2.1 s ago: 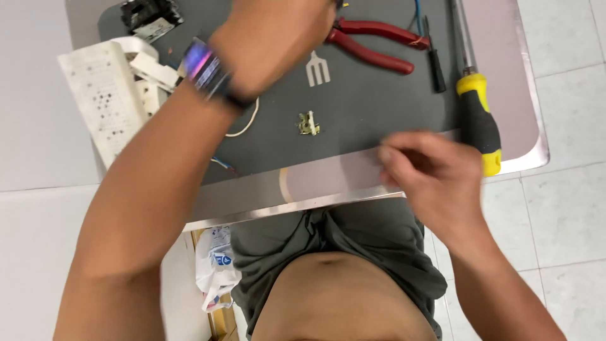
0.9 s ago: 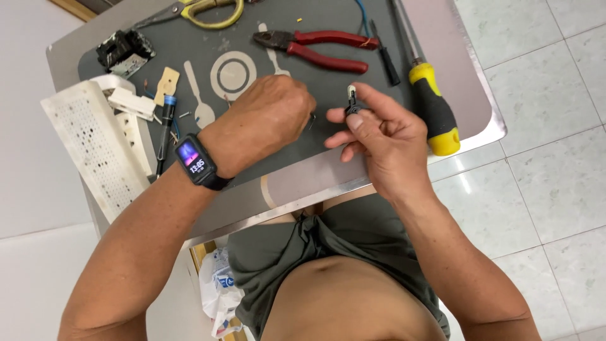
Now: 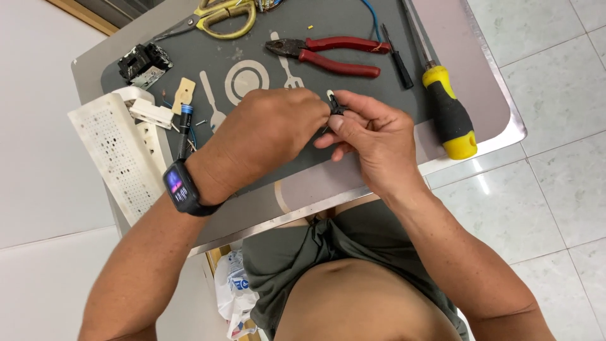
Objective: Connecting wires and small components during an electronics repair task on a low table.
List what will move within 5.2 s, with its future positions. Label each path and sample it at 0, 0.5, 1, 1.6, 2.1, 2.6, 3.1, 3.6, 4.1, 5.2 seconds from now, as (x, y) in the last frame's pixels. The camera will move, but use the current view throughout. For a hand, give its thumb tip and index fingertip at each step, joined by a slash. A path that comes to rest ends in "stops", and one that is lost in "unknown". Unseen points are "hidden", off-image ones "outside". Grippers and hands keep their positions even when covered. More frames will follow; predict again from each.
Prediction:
small black plastic lever with white tip: (335, 105) (326, 101) (319, 107) (315, 111) (322, 110) (320, 111) (316, 108) (321, 89) (312, 89) (306, 75)
small wire torsion spring: (326, 123) (330, 130) (338, 113) (337, 124) (328, 119) (315, 114) hidden hidden hidden hidden
left hand: (319, 120)/(318, 118) (318, 97)/(321, 106) (299, 104)/(306, 100) (297, 118)/(304, 107) (305, 114)/(313, 100) (305, 114)/(313, 104) (303, 112)/(310, 101) (307, 98)/(314, 84) (295, 98)/(300, 84) (295, 88)/(301, 74)
right hand: (337, 124)/(334, 95) (335, 127)/(335, 94) (347, 114)/(344, 99) (349, 121)/(351, 113) (338, 123)/(336, 109) (331, 122)/(336, 91) (328, 114)/(326, 103) (329, 100)/(327, 82) (321, 97)/(324, 89) (336, 95)/(332, 79)

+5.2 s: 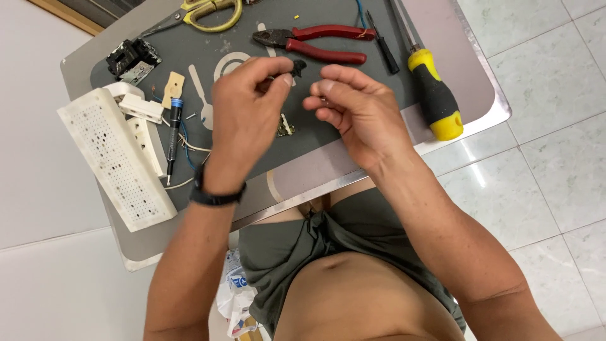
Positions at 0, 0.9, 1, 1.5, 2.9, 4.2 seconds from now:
small black plastic lever with white tip: (297, 67) (299, 88) (299, 90) (299, 90) (299, 90) (315, 121)
small wire torsion spring: hidden (331, 108) (329, 111) hidden (341, 120) (318, 127)
left hand: (287, 80)/(292, 67) (324, 109)/(327, 99) (320, 115)/(322, 106) (311, 157)/(315, 148) (293, 97)/(293, 80) (309, 121)/(317, 119)
right hand: (328, 86)/(324, 71) (338, 118)/(339, 67) (333, 122)/(333, 65) (329, 160)/(312, 95) (343, 120)/(338, 115) (333, 121)/(329, 114)

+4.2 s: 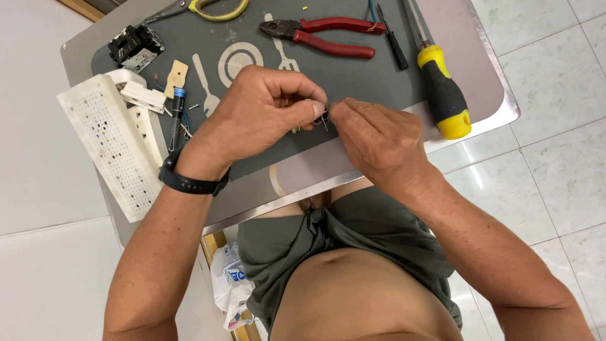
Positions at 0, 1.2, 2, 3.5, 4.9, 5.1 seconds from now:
small black plastic lever with white tip: (323, 114) (314, 103) (326, 95) (324, 115) stops
left hand: (316, 114)/(324, 112) (310, 113)/(306, 79) (314, 102)/(321, 85) (293, 131)/(302, 111) (300, 116)/(287, 73) (303, 116)/(288, 72)
right hand: (340, 116)/(336, 107) (330, 116)/(325, 108) (331, 116)/(327, 109) (331, 128)/(329, 123) stops

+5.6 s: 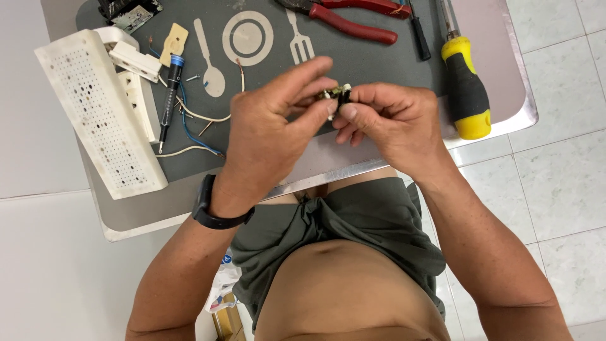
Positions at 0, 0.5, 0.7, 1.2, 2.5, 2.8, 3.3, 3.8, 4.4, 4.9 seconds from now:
small black plastic lever with white tip: (344, 97) (349, 100) (345, 100) (342, 99) (348, 73) (344, 86) (344, 83) (344, 87) (340, 98) (339, 108)
brass and white switch mechanism: (330, 97) (330, 88) (334, 93) (337, 94) (337, 70) (337, 81) (334, 76) (332, 83) (326, 87) (321, 98)
left hand: (329, 106)/(324, 61) (325, 97)/(316, 50) (328, 101)/(322, 52) (330, 103)/(326, 53) (329, 102)/(332, 50) (329, 105)/(334, 63) (328, 101)/(325, 49) (324, 88)/(334, 64) (330, 99)/(338, 76) (319, 105)/(323, 87)
right hand: (342, 117)/(339, 108) (353, 115)/(347, 102) (347, 118)/(343, 103) (343, 115)/(340, 103) (346, 95)/(353, 51) (344, 103)/(353, 66) (344, 108)/(356, 63) (344, 110)/(340, 65) (346, 114)/(338, 79) (343, 120)/(338, 92)

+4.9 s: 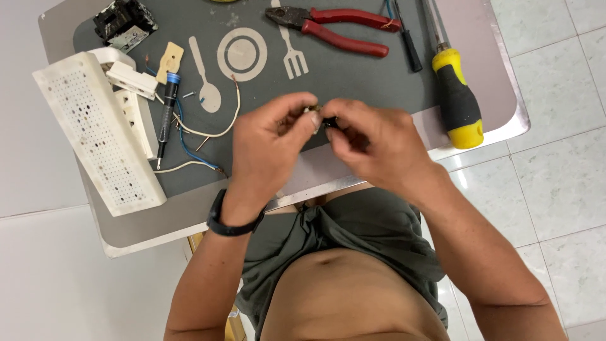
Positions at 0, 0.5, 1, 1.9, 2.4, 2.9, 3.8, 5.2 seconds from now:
small black plastic lever with white tip: (329, 122) (328, 101) (327, 102) (310, 82) (305, 102) (341, 112) (355, 103) (323, 119)
small wire torsion spring: hidden hidden hidden hidden hidden (300, 114) hidden (320, 117)
brass and white switch mechanism: (312, 113) (314, 103) (321, 100) (310, 92) (297, 90) (273, 128) stops
left hand: (310, 120)/(313, 102) (307, 108)/(307, 94) (308, 101)/(313, 84) (301, 90)/(304, 76) (287, 91)/(296, 83) (263, 121)/(257, 113) (292, 112)/(311, 99) (310, 118)/(318, 87)
right hand: (334, 133)/(328, 108) (324, 120)/(326, 87) (324, 122)/(322, 100) (312, 97)/(307, 84) (321, 84)/(314, 85) (351, 98)/(351, 90) (362, 117)/(356, 107) (331, 141)/(324, 104)

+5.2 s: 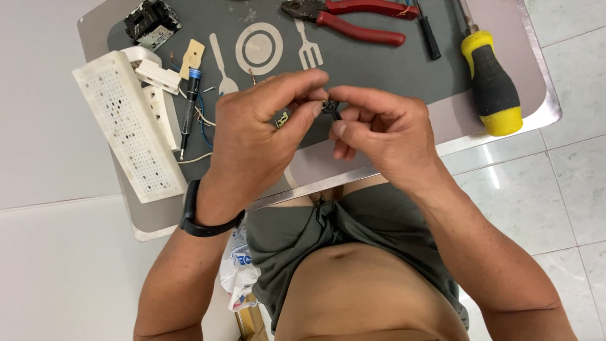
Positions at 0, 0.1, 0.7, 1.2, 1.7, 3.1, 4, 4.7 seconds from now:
small black plastic lever with white tip: (331, 109) (330, 112) (321, 119) (322, 116) (322, 112) (333, 101) (329, 109) (323, 115)
small wire torsion spring: (325, 104) (324, 108) (313, 119) (318, 116) (323, 114) (330, 108) (295, 111) (316, 115)
left hand: (316, 106)/(323, 74) (315, 107)/(324, 77) (301, 115)/(311, 109) (308, 121)/(314, 124) (312, 116)/(323, 98) (327, 119)/(324, 102) (290, 126)/(283, 123) (307, 123)/(317, 108)
right hand: (340, 131)/(332, 93) (337, 131)/(328, 96) (327, 136)/(318, 109) (327, 130)/(314, 118) (336, 119)/(324, 108) (344, 114)/(336, 100) (342, 123)/(337, 102) (334, 128)/(328, 107)

